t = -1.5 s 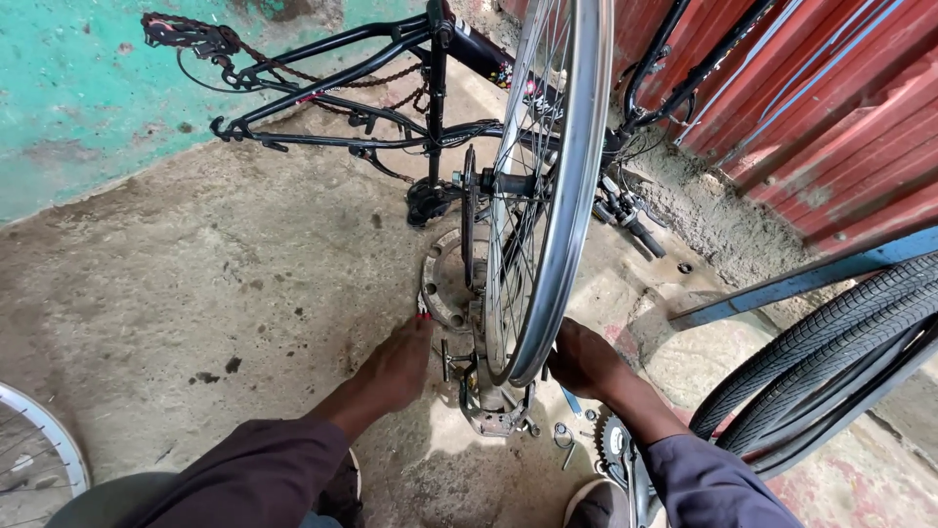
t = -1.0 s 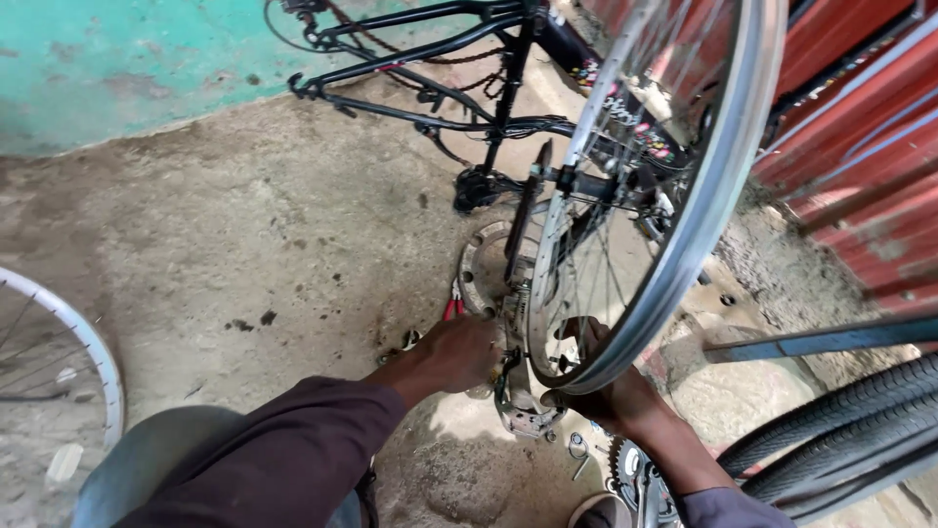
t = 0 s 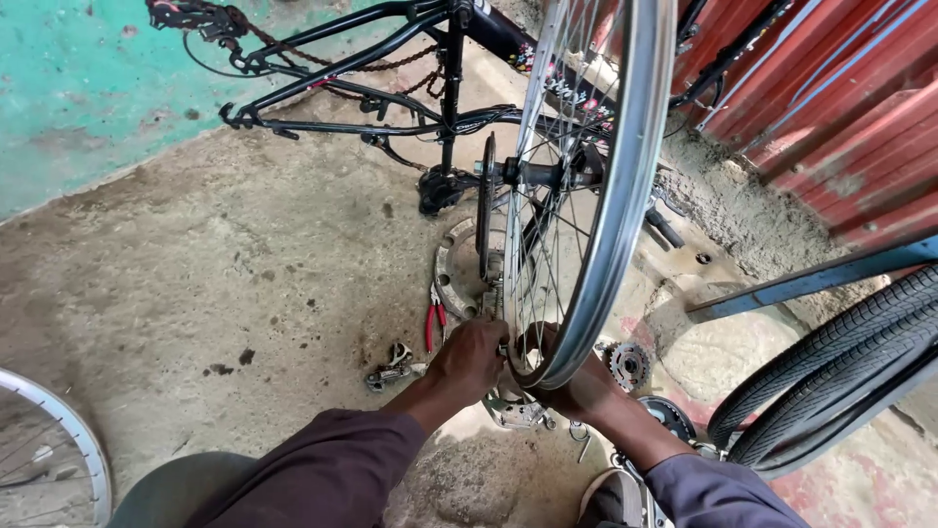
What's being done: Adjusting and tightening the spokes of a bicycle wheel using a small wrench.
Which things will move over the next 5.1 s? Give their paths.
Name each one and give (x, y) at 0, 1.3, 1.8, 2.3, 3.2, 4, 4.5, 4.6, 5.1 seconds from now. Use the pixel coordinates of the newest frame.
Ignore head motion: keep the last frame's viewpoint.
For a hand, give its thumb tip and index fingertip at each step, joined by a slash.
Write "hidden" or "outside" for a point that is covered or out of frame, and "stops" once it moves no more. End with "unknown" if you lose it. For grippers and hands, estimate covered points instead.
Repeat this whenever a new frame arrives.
left hand: (501, 359)/(503, 345) (491, 346)/(471, 327) (472, 338)/(466, 340) (479, 348)/(461, 354) (475, 356)/(471, 341) (475, 356)/(468, 349) (482, 323)/(469, 339) (472, 321)/(460, 354) (479, 305)/(453, 336)

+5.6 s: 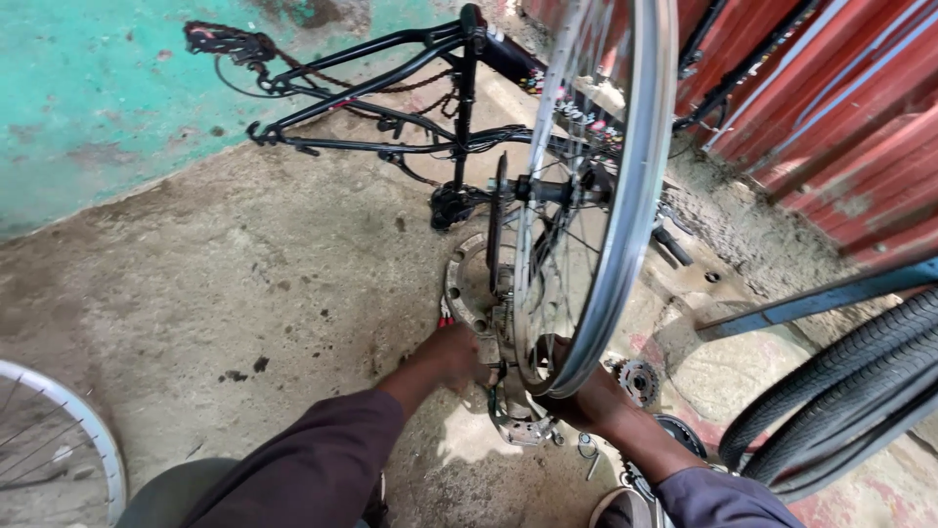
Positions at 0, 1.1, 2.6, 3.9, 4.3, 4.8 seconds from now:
left hand: (486, 378)/(471, 364) (473, 361)/(470, 353) (482, 345)/(469, 375) (480, 346)/(471, 356) (471, 366)/(475, 373) (473, 354)/(469, 359)

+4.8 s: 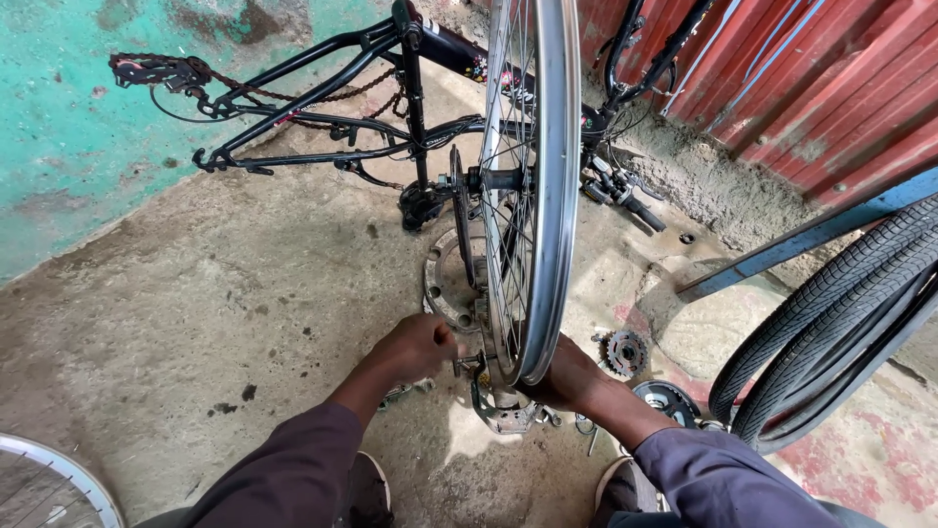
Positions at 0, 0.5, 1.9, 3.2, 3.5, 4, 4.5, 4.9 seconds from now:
left hand: (451, 350)/(448, 356) (449, 359)/(432, 358) (465, 356)/(432, 343) (450, 352)/(452, 350) (458, 343)/(439, 338) (458, 346)/(440, 342) (454, 335)/(439, 337) (473, 360)/(443, 339)
right hand: (493, 377)/(510, 347) (514, 391)/(530, 358) (566, 332)/(573, 325) (548, 318)/(567, 311) (551, 312)/(573, 301) (554, 320)/(569, 305) (547, 324)/(563, 307) (544, 330)/(559, 310)

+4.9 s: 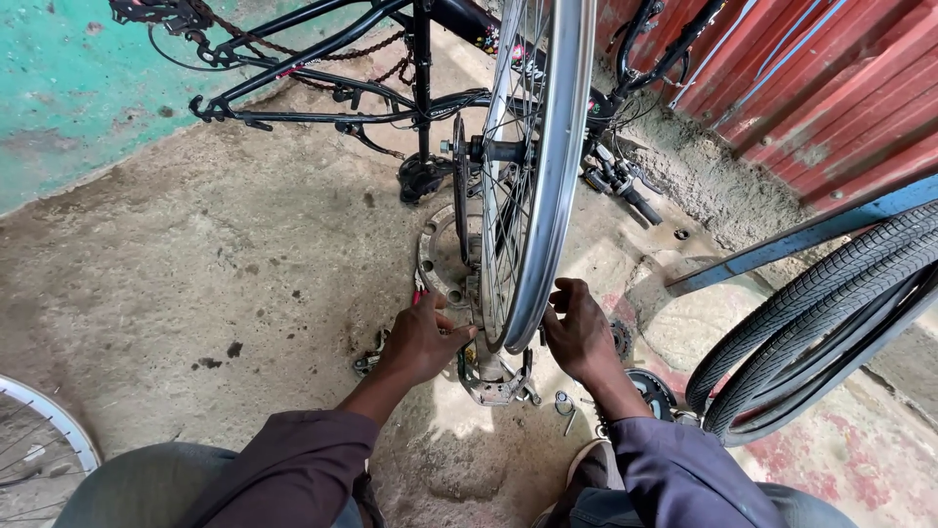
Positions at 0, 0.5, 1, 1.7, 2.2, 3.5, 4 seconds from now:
left hand: (469, 327)/(440, 306) (454, 352)/(437, 318) (474, 346)/(473, 318) (431, 306)/(447, 316) (458, 307)/(438, 321) (435, 334)/(432, 303) (435, 337)/(443, 302)
right hand: (541, 301)/(557, 284) (536, 306)/(550, 294) (531, 336)/(538, 307) (526, 338)/(543, 307) stops

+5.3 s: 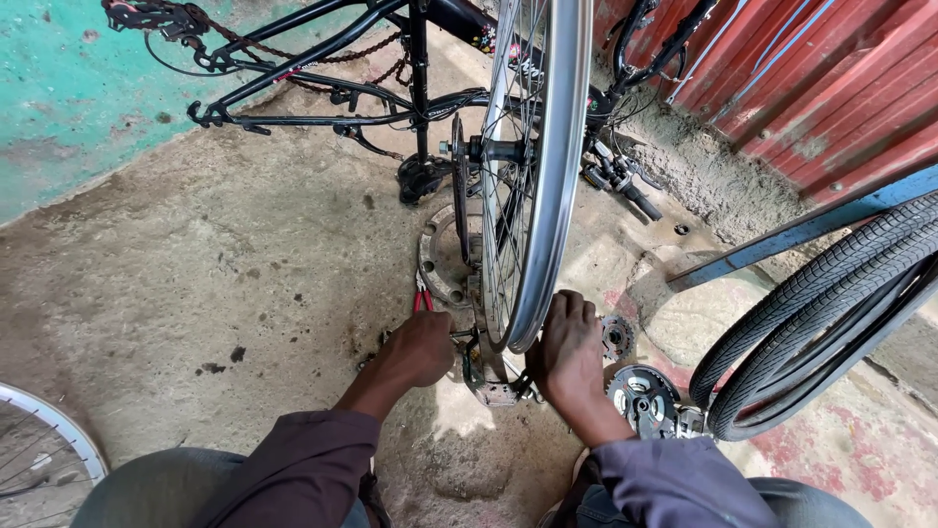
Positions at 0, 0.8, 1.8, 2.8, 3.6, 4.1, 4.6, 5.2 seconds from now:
left hand: (444, 352)/(448, 339) (450, 347)/(486, 333) (469, 351)/(476, 336) (469, 347)/(472, 334) (474, 348)/(475, 333) (471, 348)/(472, 323) (469, 288)/(480, 273) (328, 153)/(422, 153)
right hand: (541, 343)/(554, 312) (523, 379)/(499, 364) (499, 398)/(492, 370) (498, 386)/(483, 359) (518, 368)/(509, 356) (500, 385)/(487, 355) (535, 395)/(511, 385) (576, 345)/(579, 321)

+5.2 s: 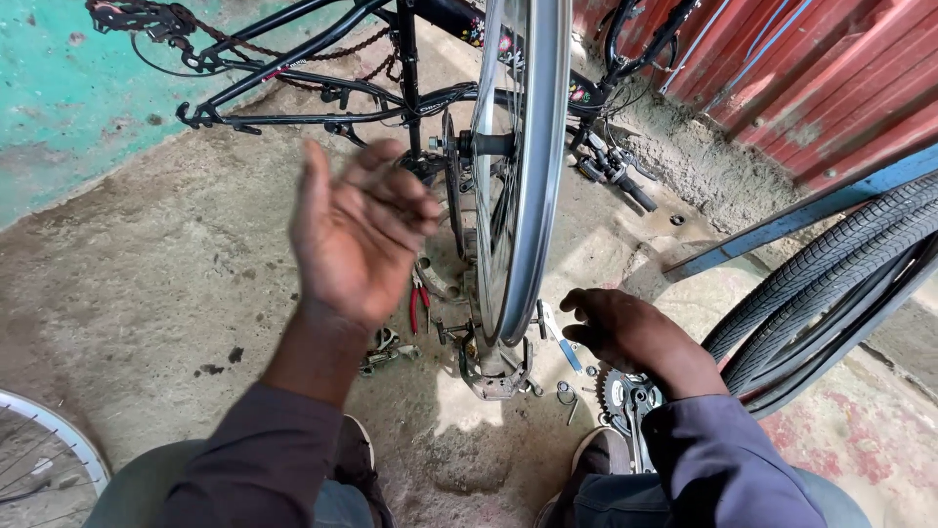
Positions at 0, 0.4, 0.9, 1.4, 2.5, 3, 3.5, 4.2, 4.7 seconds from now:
small yellow spoke wrench: (471, 349) (471, 349) (471, 349) (471, 349) (471, 349) hidden hidden hidden (641, 374)
left hand: (310, 155)/(405, 154) (424, 222)/(441, 234) (451, 258)/(453, 257) (463, 274)/(455, 269) (464, 276)/(449, 263) (471, 279)/(457, 269) (466, 282)/(454, 274) (459, 289)/(445, 281) (462, 284)/(446, 275)
right hand: (569, 342)/(572, 318) (571, 343)/(574, 324) (560, 381)/(557, 379) (503, 372)/(508, 372) (518, 387)/(521, 397) (531, 366)/(536, 365) (591, 386)/(584, 389) (539, 365)/(529, 364) (569, 395)/(566, 398)

